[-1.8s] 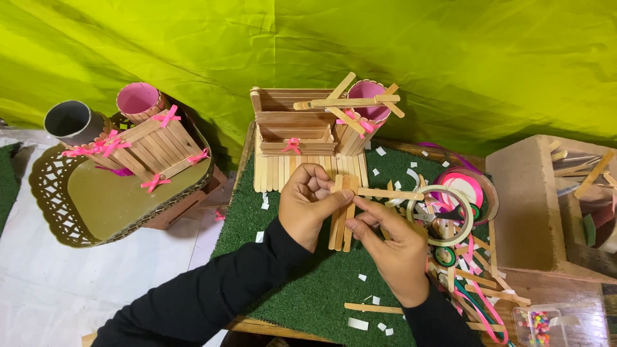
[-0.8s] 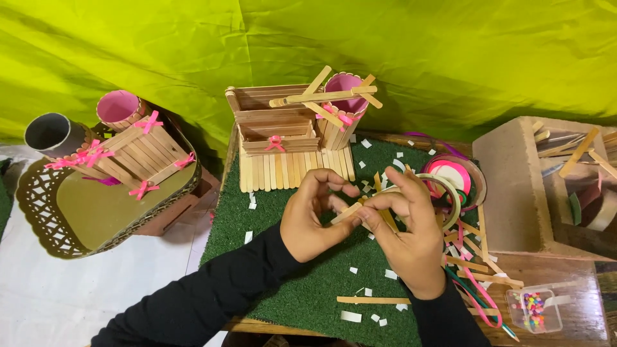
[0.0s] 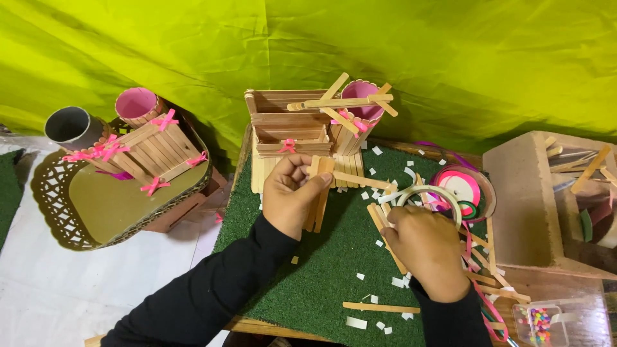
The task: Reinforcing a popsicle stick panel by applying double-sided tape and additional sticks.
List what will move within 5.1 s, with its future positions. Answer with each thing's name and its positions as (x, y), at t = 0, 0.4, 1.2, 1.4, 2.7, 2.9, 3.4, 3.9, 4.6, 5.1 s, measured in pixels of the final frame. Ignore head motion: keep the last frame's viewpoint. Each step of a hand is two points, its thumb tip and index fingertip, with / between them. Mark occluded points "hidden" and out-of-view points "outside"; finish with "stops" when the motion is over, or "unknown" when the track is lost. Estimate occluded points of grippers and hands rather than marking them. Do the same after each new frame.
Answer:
popsicle stick panel with crossbar: (319, 193) (318, 193) (323, 198) (330, 201) (337, 210) (338, 210) (336, 209) (329, 198) (327, 196) (323, 201)
wooden popsicle stick: hidden (391, 225) (395, 232) (395, 230) (349, 211) (349, 211) (348, 211) (340, 197) (339, 196) (333, 201)
left hand: (332, 176)/(317, 162) (327, 176)/(316, 168) (329, 178)/(320, 175) (335, 183)/(320, 170) (342, 190)/(327, 178) (343, 192)/(327, 177) (349, 194)/(328, 177) (336, 182)/(313, 171) (335, 177)/(314, 161) (335, 178)/(307, 163)
right hand: (389, 235)/(393, 227) (393, 228)/(403, 240) (396, 227)/(394, 208) (395, 232)/(399, 204) (354, 216)/(355, 201) (354, 216)/(354, 200) (350, 216)/(352, 202) (337, 223)/(340, 218) (367, 215)/(367, 214) (380, 228)/(381, 225)

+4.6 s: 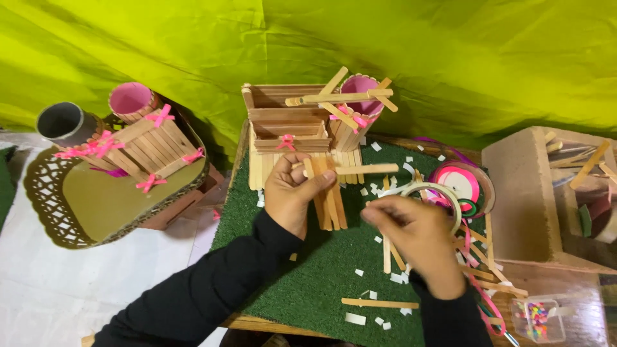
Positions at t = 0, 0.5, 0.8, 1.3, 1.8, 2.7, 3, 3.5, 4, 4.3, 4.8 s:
popsicle stick panel with crossbar: (326, 193) (321, 198) (325, 197) (340, 208) (340, 209) (340, 211) (325, 197) (325, 202) (332, 201) stops
wooden popsicle stick: (337, 193) (332, 198) (336, 197) (351, 208) (349, 209) hidden hidden hidden hidden hidden hidden
pale wooden popsicle stick: (387, 244) (387, 245) (397, 235) (362, 211) (357, 209) (354, 211) (340, 197) (340, 203) (348, 201) stops
wooden popsicle stick: hidden hidden hidden hidden hidden hidden (396, 236) (393, 229) (387, 215) (363, 206) (360, 208)
left hand: (334, 173)/(313, 157) (333, 174)/(306, 160) (339, 178)/(309, 163) (354, 187)/(326, 169) (349, 191)/(325, 175) (358, 193)/(334, 172) (341, 179)/(313, 160) (337, 185)/(308, 170) (343, 186)/(315, 177) stops
right hand: (366, 212)/(367, 211) (379, 225)/(379, 222) (388, 209)/(389, 206) (367, 202)/(373, 185) (361, 199)/(363, 192) (356, 201)/(359, 197) (408, 196)/(407, 194) (397, 221)/(402, 226) (393, 204)/(392, 199) (369, 206)/(370, 198) (366, 208)/(366, 199)

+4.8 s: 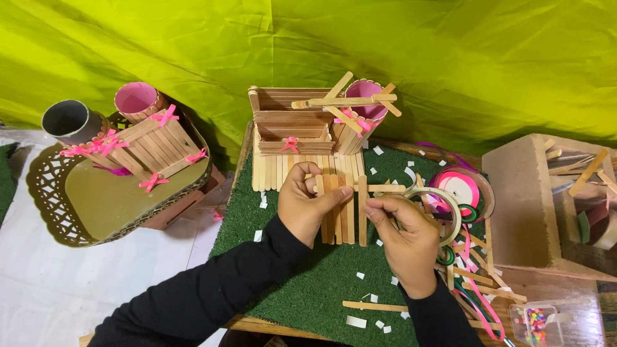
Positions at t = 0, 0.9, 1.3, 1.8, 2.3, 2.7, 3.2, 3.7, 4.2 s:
wooden popsicle stick: (362, 210) (360, 212) (359, 214) (353, 207) (344, 206) (348, 206) (352, 212) hidden hidden
wooden popsicle stick: hidden hidden hidden hidden (401, 231) (416, 208) (365, 211) (360, 213) (359, 213)
left hand: (348, 192)/(321, 177) (350, 195)/(324, 179) (357, 199)/(333, 176) (348, 195)/(326, 170) (346, 188)/(314, 161) (345, 189)/(313, 163) (349, 195)/(320, 175) stops
right hand: (368, 211)/(368, 202) (364, 209)/(366, 201) (363, 209)/(364, 201) (377, 207)/(379, 198) (395, 232)/(396, 232) (421, 205)/(422, 198) (369, 208)/(370, 199) (363, 204)/(366, 199) (360, 204)/(363, 200)

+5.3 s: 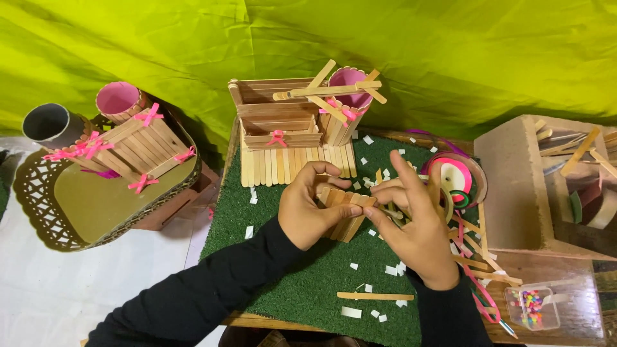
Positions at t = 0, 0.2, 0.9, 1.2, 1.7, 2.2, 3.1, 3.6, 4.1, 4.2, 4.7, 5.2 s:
popsicle stick panel with crossbar: (343, 212) (344, 213) (340, 213) (340, 208) (315, 194) (319, 196) (316, 193) (316, 193) (315, 195) (315, 195) (328, 203) (330, 207)
wooden popsicle stick: (360, 218) (360, 218) (355, 217) (355, 211) (337, 192) (341, 194) (339, 190) (338, 190) (338, 192) (337, 193) (348, 200) hidden
wooden popsicle stick: (389, 225) (389, 225) (389, 225) (389, 225) (389, 225) (389, 225) (391, 220) (400, 211) (407, 208) (414, 190) (364, 205) (356, 205)
left hand: (361, 210)/(340, 176) (362, 212)/(341, 170) (351, 202)/(330, 159) (351, 201)/(329, 159) (320, 174)/(294, 146) (328, 176)/(303, 149) (322, 173)/(298, 148) (324, 173)/(300, 148) (325, 173)/(301, 149) (323, 173)/(301, 149) (334, 180)/(316, 163) (339, 186)/(317, 164)
right hand: (367, 211)/(396, 154) (367, 209)/(403, 151) (362, 209)/(413, 150) (361, 209)/(410, 151) (384, 213)/(382, 210) (390, 218)/(386, 202) (382, 210)/(381, 203) (396, 201)/(396, 193) (390, 199)/(396, 190) (408, 182)/(408, 174) (369, 196)/(375, 180) (362, 191)/(389, 204)

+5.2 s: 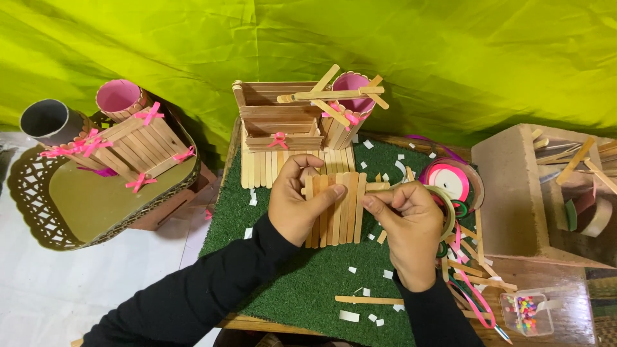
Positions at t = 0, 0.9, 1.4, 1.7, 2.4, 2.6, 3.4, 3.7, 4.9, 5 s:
popsicle stick panel with crossbar: (333, 209) (334, 210) (341, 221) (342, 223) (335, 214) (324, 204) (325, 206) (327, 209) stops
wooden popsicle stick: (360, 208) (359, 209) (364, 225) (365, 229) (355, 216) (348, 204) (349, 205) (351, 207) hidden hidden
pale wooden popsicle stick: (389, 227) (389, 227) (389, 227) (389, 227) (389, 227) (389, 227) (365, 208) (359, 208) stops
left hand: (342, 189)/(320, 166) (343, 191)/(322, 168) (352, 204)/(336, 176) (356, 208)/(339, 179) (348, 204)/(330, 170) (333, 188)/(313, 160) (338, 184)/(316, 160) stops
right hand: (365, 195)/(392, 208) (362, 196)/(397, 203) (382, 207)/(417, 162) (376, 209)/(416, 151) (375, 204)/(424, 147) (390, 198)/(404, 181) (367, 210)/(369, 198) (363, 208)/(363, 197) (358, 210)/(364, 197) (358, 211)/(366, 198)

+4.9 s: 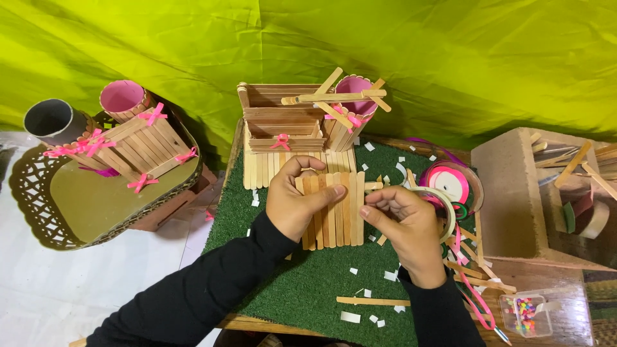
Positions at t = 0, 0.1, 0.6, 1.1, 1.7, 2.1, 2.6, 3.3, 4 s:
popsicle stick panel with crossbar: (333, 210) (333, 210) (341, 220) (340, 221) (328, 204) (324, 199) (326, 201) (326, 204) (329, 207)
pale wooden popsicle stick: (361, 208) (361, 208) (367, 221) (369, 222) (358, 201) (354, 196) (357, 198) (358, 206) (359, 214)
white double-sided tape roll: (424, 216) (424, 216) (424, 216) (424, 216) (424, 216) (423, 214) (452, 207) (463, 213) (463, 213)
left hand: (341, 188)/(318, 166) (341, 188)/(319, 165) (350, 199)/(330, 174) (354, 201)/(334, 176) (333, 182)/(312, 163) (330, 178)/(308, 160) (332, 180)/(314, 166) (332, 181)/(313, 162) (337, 183)/(318, 165)
right hand: (359, 211)/(366, 198) (359, 212)/(367, 199) (373, 202)/(412, 153) (371, 202)/(417, 160) (392, 207)/(395, 198) (408, 226)/(407, 224) (427, 220)/(438, 214) (420, 224)/(422, 223) (422, 225)/(426, 223)

